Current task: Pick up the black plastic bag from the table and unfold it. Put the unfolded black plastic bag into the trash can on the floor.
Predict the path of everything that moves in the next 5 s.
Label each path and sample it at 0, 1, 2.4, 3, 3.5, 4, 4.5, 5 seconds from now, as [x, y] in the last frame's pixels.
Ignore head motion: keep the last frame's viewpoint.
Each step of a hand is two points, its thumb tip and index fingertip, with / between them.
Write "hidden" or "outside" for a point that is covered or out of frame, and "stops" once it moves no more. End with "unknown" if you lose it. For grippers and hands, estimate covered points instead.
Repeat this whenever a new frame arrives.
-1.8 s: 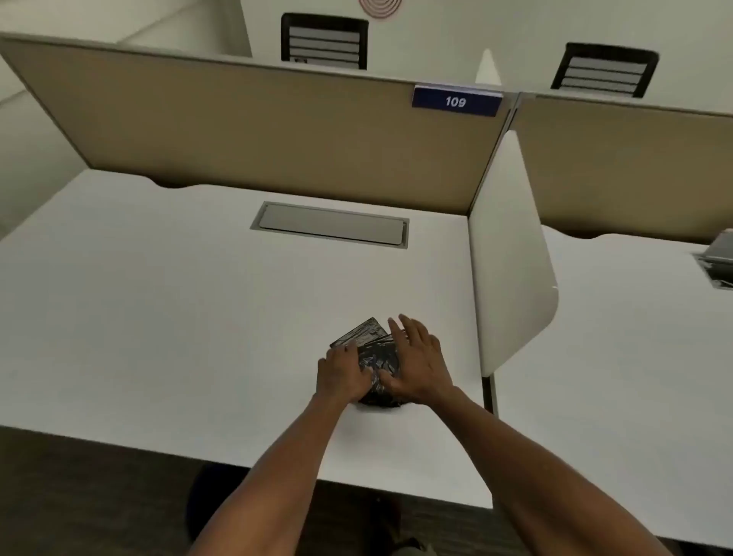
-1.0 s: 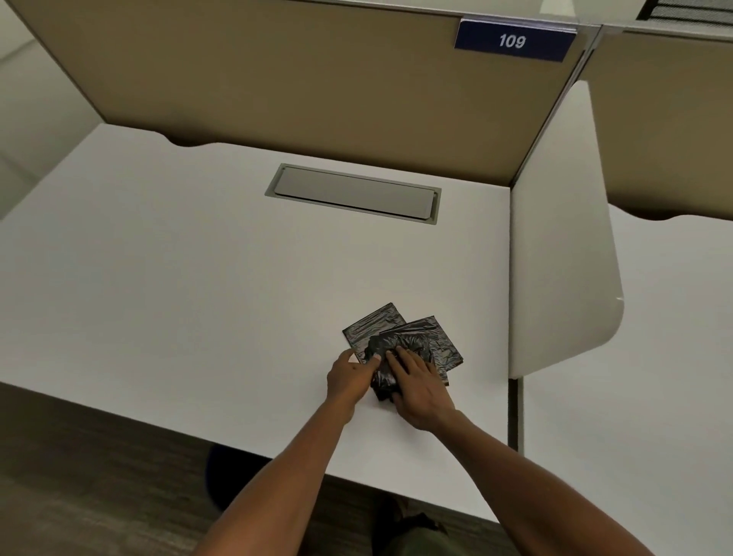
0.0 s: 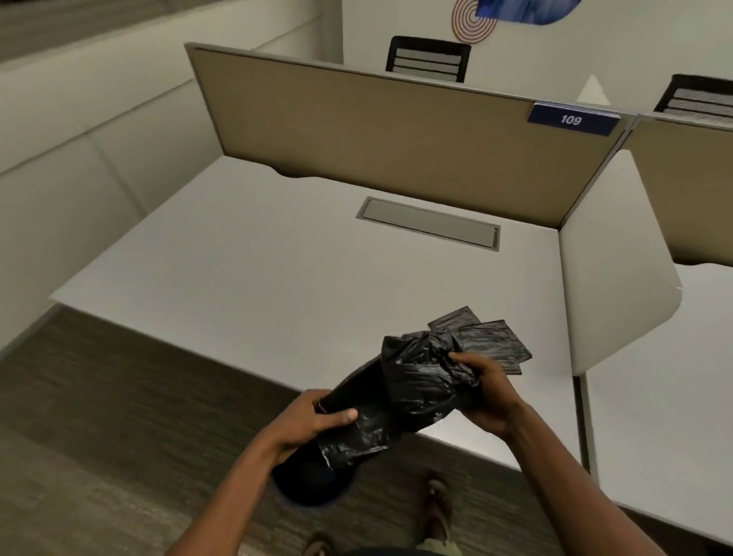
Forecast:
black plastic trash bag: [395, 395] [285, 526] outside outside outside outside outside outside
left hand: [358, 417]/[356, 412] [204, 512]/[231, 494] [158, 548]/[172, 549] outside [143, 539]/[162, 554] outside outside/[200, 522] [172, 555]/outside
right hand: [447, 359]/[425, 359] [392, 487]/[374, 485] outside outside outside/[363, 519] outside outside outside/[287, 549]

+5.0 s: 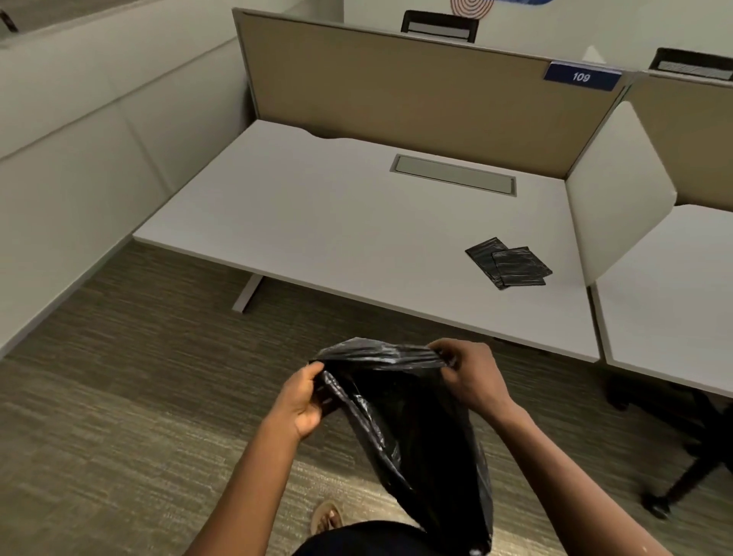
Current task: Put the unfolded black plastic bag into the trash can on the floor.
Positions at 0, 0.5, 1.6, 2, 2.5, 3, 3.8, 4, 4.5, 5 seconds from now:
black plastic trash bag: [418, 436] [399, 420] [400, 425] [382, 409] [356, 410] [353, 426] [358, 360] [357, 367] [357, 389] [353, 355]
left hand: [329, 370]/[338, 367] [326, 353]/[335, 330] [321, 396]/[327, 394] [334, 387]/[329, 373] [319, 341]/[319, 353] [314, 361]/[316, 358] [329, 344]/[328, 345] [327, 351]/[327, 350] [326, 368]/[326, 369] [323, 336]/[322, 334]
right hand: [438, 363]/[422, 349] [457, 362]/[439, 340] [431, 335]/[420, 326] [429, 382]/[412, 369] [430, 352]/[427, 339] [429, 385]/[427, 370] [409, 345]/[399, 339] [400, 349]/[392, 345] [388, 362]/[392, 357] [377, 339]/[373, 337]

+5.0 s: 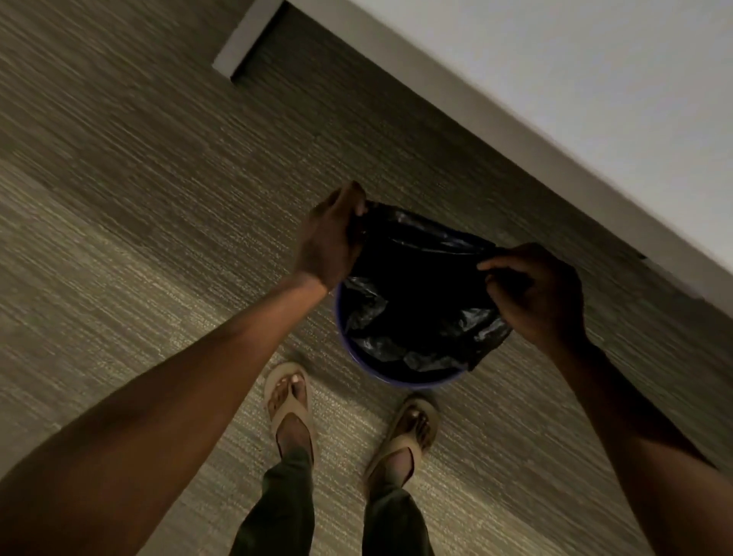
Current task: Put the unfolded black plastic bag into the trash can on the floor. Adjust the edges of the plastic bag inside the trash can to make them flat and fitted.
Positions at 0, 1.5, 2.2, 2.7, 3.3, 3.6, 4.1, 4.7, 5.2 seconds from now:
left hand: [357, 219]/[357, 213] [355, 242]/[369, 240] [299, 226]/[309, 236] [353, 334]/[362, 287] [324, 368]/[326, 357] [332, 366]/[334, 361] [339, 355]/[350, 344] [358, 277]/[350, 273] [413, 292]/[421, 254]
right hand: [494, 275]/[485, 267] [473, 234]/[475, 240] [501, 255]/[510, 250] [430, 369]/[435, 353] [465, 402]/[441, 389] [461, 413]/[447, 389] [458, 398]/[448, 375] [494, 304]/[494, 313] [512, 292]/[510, 292]

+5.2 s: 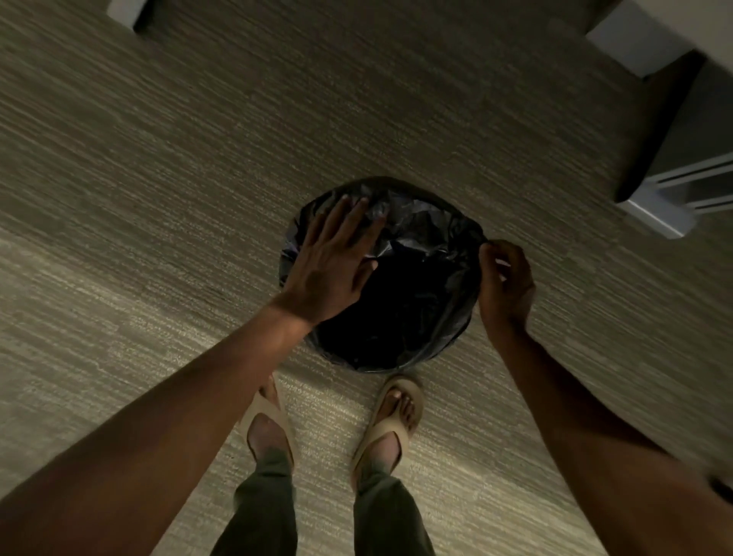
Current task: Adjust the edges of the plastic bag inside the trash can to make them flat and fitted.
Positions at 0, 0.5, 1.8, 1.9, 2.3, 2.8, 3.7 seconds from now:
left hand: [373, 261]/[378, 215] [383, 208]/[383, 167] [376, 334]/[367, 292] [373, 308]/[370, 277] [342, 275]/[355, 251] [353, 250]/[351, 191] [292, 294]/[289, 282]
right hand: [486, 248]/[484, 249] [479, 242]/[459, 262] [407, 262]/[421, 239] [400, 283]/[412, 267] [392, 335]/[405, 313] [447, 260]/[468, 240] [442, 315]/[435, 305]

